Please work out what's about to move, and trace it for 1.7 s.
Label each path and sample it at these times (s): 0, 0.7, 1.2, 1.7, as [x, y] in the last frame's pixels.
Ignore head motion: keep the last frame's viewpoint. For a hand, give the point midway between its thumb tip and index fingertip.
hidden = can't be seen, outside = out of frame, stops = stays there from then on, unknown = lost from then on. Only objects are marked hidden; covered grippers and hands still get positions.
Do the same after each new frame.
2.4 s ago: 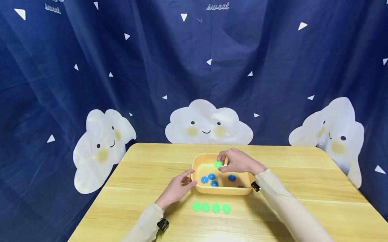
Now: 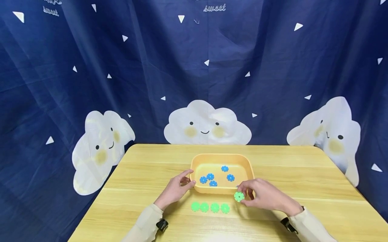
green flower-shaped plastic disc: [239, 196] [239, 205] stops
right hand: [239, 199] [239, 207] stops

